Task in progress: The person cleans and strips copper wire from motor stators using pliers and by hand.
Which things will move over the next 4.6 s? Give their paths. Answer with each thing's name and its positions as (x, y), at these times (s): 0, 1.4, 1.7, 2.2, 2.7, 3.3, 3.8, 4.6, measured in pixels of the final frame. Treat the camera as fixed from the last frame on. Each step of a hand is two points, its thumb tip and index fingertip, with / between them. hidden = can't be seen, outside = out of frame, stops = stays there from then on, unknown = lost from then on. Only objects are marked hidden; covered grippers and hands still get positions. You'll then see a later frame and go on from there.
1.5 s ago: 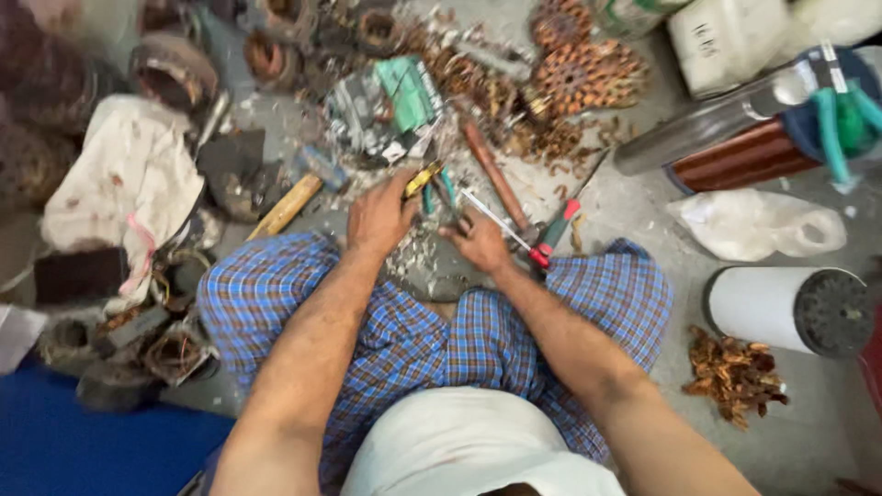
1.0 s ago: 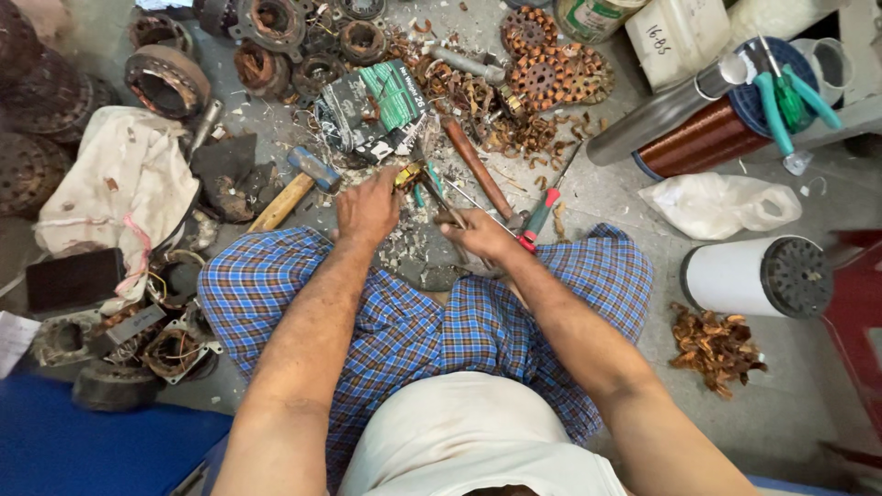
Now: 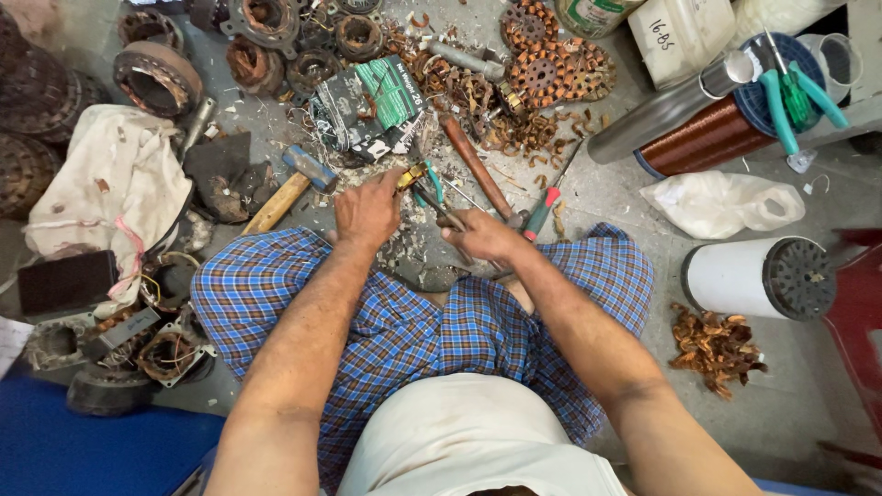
round stator with copper windings: (409, 176) (415, 175) (415, 180) (413, 178) (402, 173) (367, 160) (382, 159) (358, 132)
dark bare-metal pliers: (448, 216) (447, 209) (444, 214) (440, 212) (451, 244) (458, 239) stops
left hand: (398, 196)/(398, 170) (400, 201)/(408, 171) (400, 199)/(407, 169) (404, 199)/(407, 173) (397, 191)/(384, 173) (352, 152)/(336, 153) (367, 155)/(336, 162) (360, 146)/(346, 130)
right hand: (442, 235)/(440, 227) (442, 225)/(450, 228) (437, 227)/(450, 214) (424, 232)/(447, 220) (443, 248)/(457, 258) outside outside (416, 192)/(441, 186)

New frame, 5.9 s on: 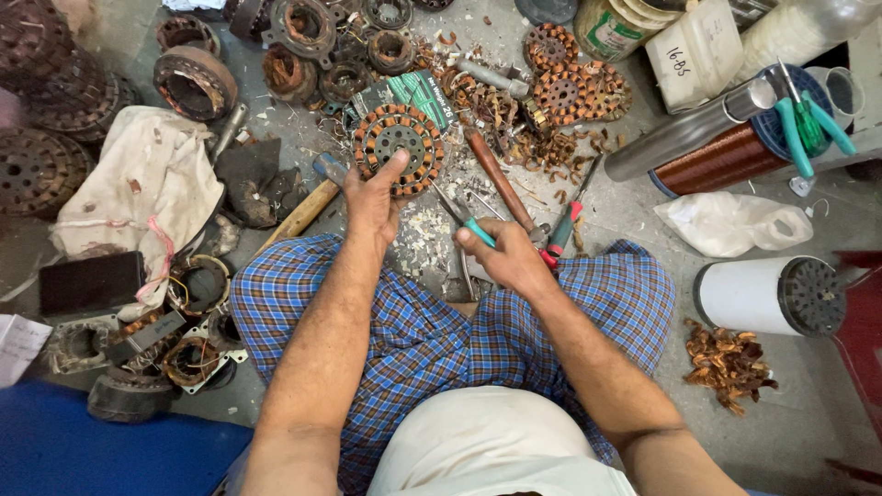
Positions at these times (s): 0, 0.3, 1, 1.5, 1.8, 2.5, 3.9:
round stator with copper windings: (398, 149) (407, 153) (403, 158) (411, 154) (429, 162) (417, 154) (420, 160)
teal-handled long-nose pliers: (471, 226) (471, 226) (450, 254) (484, 232) (481, 243) (462, 258) (485, 233)
left hand: (406, 159)/(374, 150) (413, 162)/(385, 148) (410, 165)/(391, 147) (422, 169)/(391, 151) (435, 179)/(422, 155) (422, 171)/(398, 149) (425, 173)/(397, 144)
right hand: (460, 236)/(464, 247) (457, 234)/(467, 251) (444, 261)/(434, 276) (473, 245)/(482, 260) (469, 246)/(471, 277) (475, 240)/(452, 267) (472, 244)/(483, 261)

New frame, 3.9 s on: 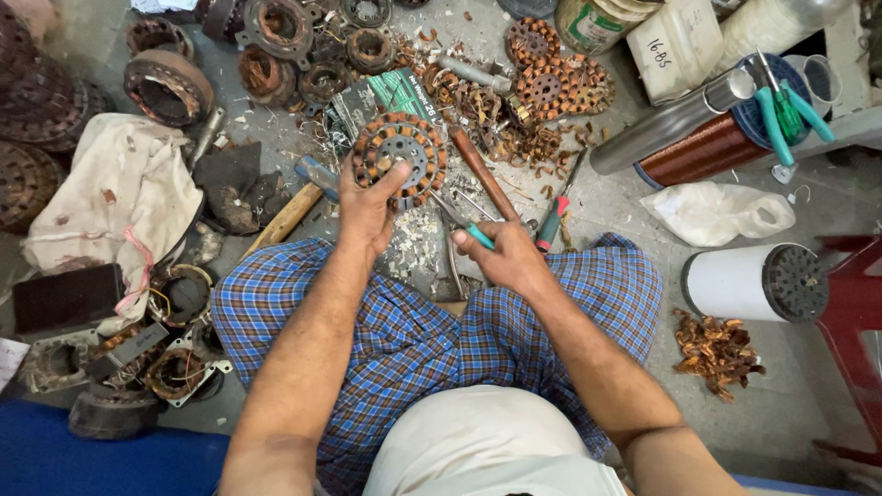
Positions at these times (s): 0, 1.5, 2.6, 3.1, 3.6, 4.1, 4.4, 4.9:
round stator with copper windings: (400, 158) (408, 161) (408, 162) (401, 158) (408, 162) (375, 151) (386, 153) (399, 162)
teal-handled long-nose pliers: (469, 229) (447, 250) (459, 241) (447, 258) (449, 248) (455, 243) (467, 229) (473, 233)
left hand: (405, 172)/(376, 143) (410, 171)/(378, 144) (406, 175)/(390, 151) (399, 170)/(382, 152) (410, 174)/(382, 150) (378, 161)/(341, 150) (389, 168)/(348, 152) (402, 174)/(363, 148)
right hand: (457, 241)/(468, 257) (435, 259)/(442, 280) (455, 245)/(451, 274) (463, 247)/(441, 275) (438, 258)/(446, 276) (442, 260)/(435, 261) (458, 243)/(464, 255) (465, 246)/(481, 268)

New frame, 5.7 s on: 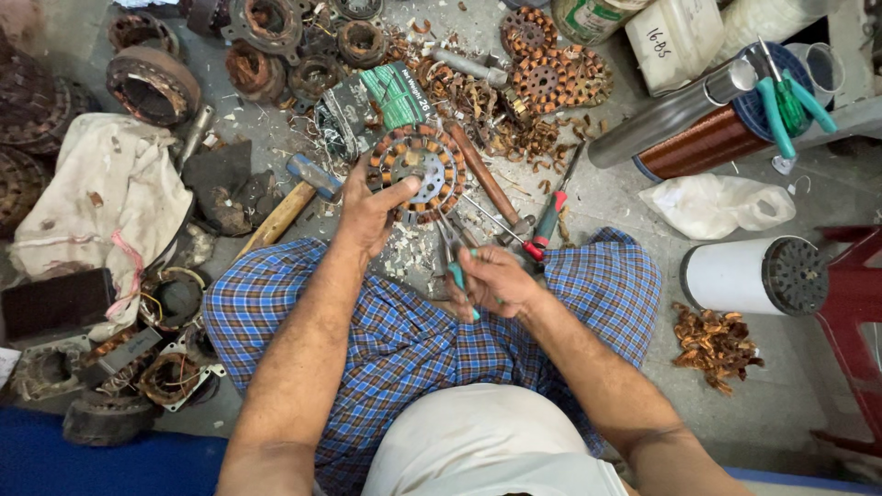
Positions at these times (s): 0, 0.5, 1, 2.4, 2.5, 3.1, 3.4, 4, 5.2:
round stator with copper windings: (416, 174) (415, 176) (406, 163) (408, 149) (400, 157) (397, 161) (401, 160) (397, 157) (390, 157)
teal-handled long-nose pliers: (458, 262) (458, 265) (463, 254) (432, 248) (424, 255) (470, 235) (453, 245) (446, 259) (466, 234)
left hand: (413, 184)/(383, 150) (414, 187)/(375, 158) (401, 175)/(380, 144) (400, 178)/(387, 142) (393, 172)/(385, 147) (398, 170)/(370, 156) (403, 171)/(386, 150) (397, 167)/(371, 153) (390, 166)/(348, 161)
right hand: (461, 251)/(457, 285) (457, 250)/(457, 285) (479, 257)/(462, 282) (433, 250)/(433, 278) (425, 265)/(420, 286) (459, 248)/(469, 261) (457, 238)/(455, 271) (465, 246)/(441, 277) (459, 250)/(463, 260)

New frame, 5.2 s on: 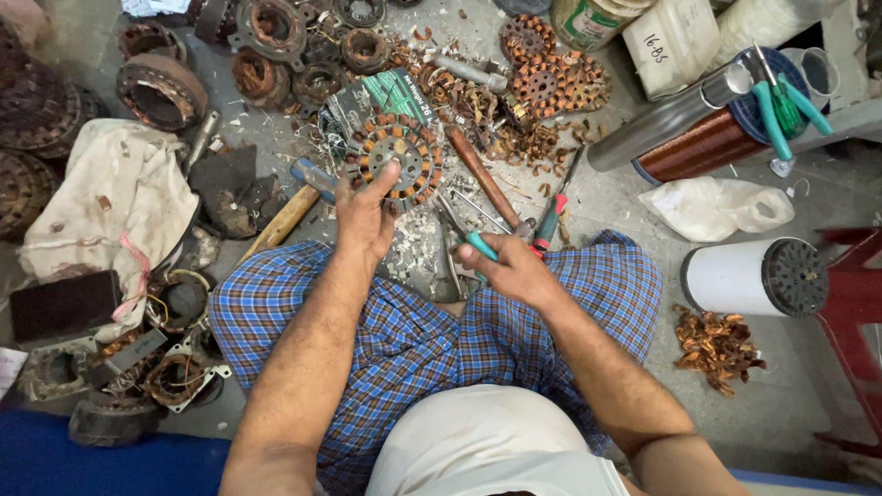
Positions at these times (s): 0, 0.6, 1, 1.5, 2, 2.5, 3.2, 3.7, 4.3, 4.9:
round stator with copper windings: (394, 161) (407, 165) (404, 162) (403, 158) (384, 161) (390, 160) (414, 168) (397, 159) (401, 156) (383, 158)
teal-handled long-nose pliers: (469, 237) (457, 254) (451, 259) (449, 248) (451, 248) (468, 233) (463, 259) (442, 261) (438, 252) (467, 232)
left hand: (395, 170)/(353, 166) (405, 178)/(385, 155) (403, 172)/(379, 155) (400, 171)/(376, 155) (385, 170)/(347, 179) (395, 173)/(348, 175) (411, 186)/(384, 163) (397, 175)/(360, 169) (399, 174)/(383, 155) (383, 164)/(348, 159)
right hand: (462, 253)/(466, 263) (472, 253)/(464, 282) (467, 244)/(446, 275) (439, 256)/(447, 278) (440, 264)/(434, 264) (457, 248)/(455, 252) (469, 247)/(461, 285) (456, 252)/(434, 278) (426, 260)/(429, 281) (458, 243)/(473, 262)

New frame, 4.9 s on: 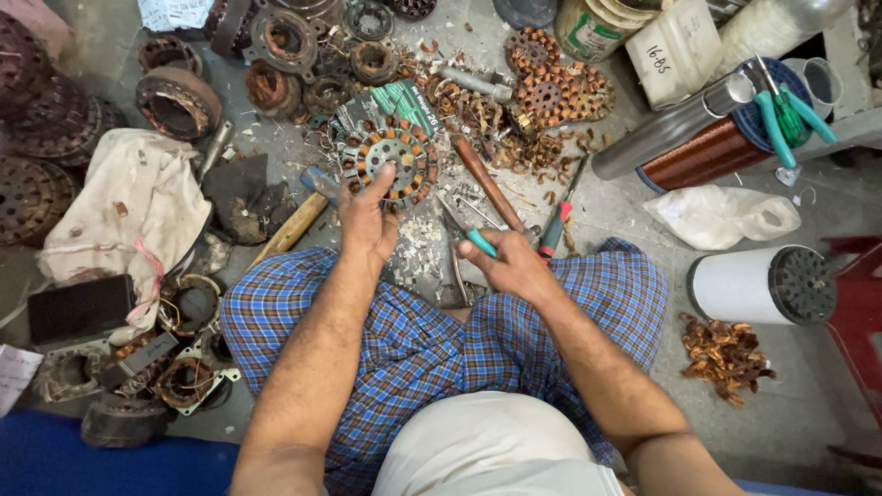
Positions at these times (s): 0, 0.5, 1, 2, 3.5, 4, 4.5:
round stator with copper windings: (389, 163) (405, 169) (404, 170) (398, 164) (409, 178) (417, 178) (420, 188)
teal-handled long-nose pliers: (471, 236) (472, 238) (462, 258) (429, 257) (477, 241) (465, 257) (463, 263)
left hand: (389, 168)/(355, 164) (405, 176)/(382, 155) (402, 175)/(381, 156) (393, 170)/(383, 160) (407, 176)/(377, 163) (416, 182)/(387, 165) (421, 191)/(377, 177)
right hand: (462, 246)/(477, 265) (462, 247)/(475, 265) (472, 262)/(455, 284) (426, 264)/(415, 279) (465, 250)/(477, 255) (458, 256)/(460, 288) (459, 261)/(460, 290)

